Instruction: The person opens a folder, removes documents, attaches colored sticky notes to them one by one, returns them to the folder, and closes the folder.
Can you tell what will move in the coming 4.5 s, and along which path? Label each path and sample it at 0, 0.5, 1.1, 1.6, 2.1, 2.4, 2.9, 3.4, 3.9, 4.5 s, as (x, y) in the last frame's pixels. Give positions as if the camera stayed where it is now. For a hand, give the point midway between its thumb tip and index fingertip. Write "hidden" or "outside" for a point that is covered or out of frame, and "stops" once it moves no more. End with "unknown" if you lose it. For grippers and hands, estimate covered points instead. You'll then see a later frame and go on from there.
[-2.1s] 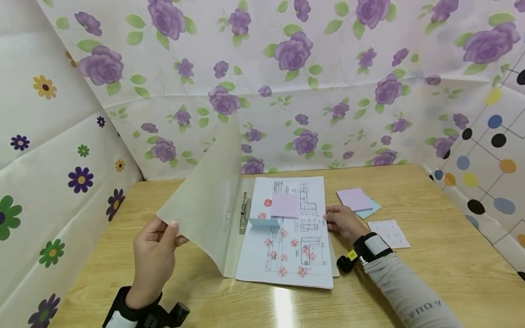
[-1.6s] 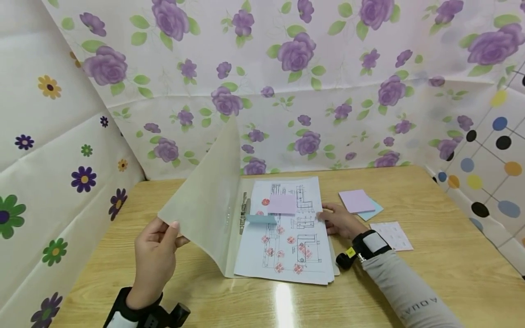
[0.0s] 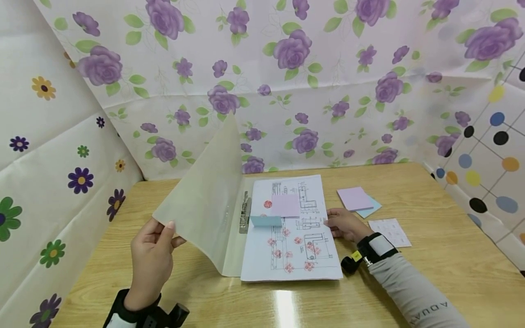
beige clip folder: (212, 203) (212, 204) (210, 203) (208, 204) (205, 203) (204, 203) stops
stack of printed documents with sticky notes: (290, 226) (284, 231) (281, 222) (280, 222) (281, 223) (280, 223) (273, 219) stops
left hand: (175, 212) (174, 213) (172, 213) (168, 214) (154, 215) (150, 219) (146, 221) (144, 222) (147, 222) (150, 222)
right hand: (316, 217) (311, 218) (311, 210) (313, 209) (313, 210) (312, 209) (289, 196) (255, 195) (239, 192) (233, 192)

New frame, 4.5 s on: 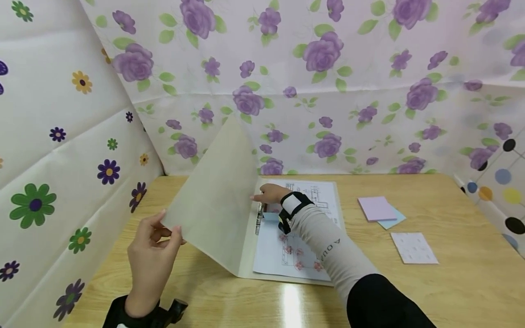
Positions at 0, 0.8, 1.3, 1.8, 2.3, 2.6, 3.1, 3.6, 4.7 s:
right hand: (251, 193) (253, 203) (252, 215) (252, 220) (255, 226) (257, 233) (262, 240) (261, 240) (279, 233)

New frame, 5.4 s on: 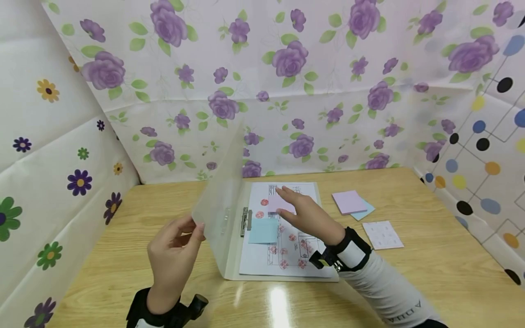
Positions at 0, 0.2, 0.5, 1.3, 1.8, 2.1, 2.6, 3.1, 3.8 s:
beige clip folder: (225, 204) (232, 206) (243, 209) (269, 210) (281, 217) (283, 220) (284, 224) stops
left hand: (200, 217) (212, 218) (218, 221) (221, 225) (232, 238) (235, 241) (243, 248) stops
right hand: (274, 199) (272, 193) (268, 185) (292, 202) (312, 221) (317, 231) (316, 240) (315, 244) (313, 247)

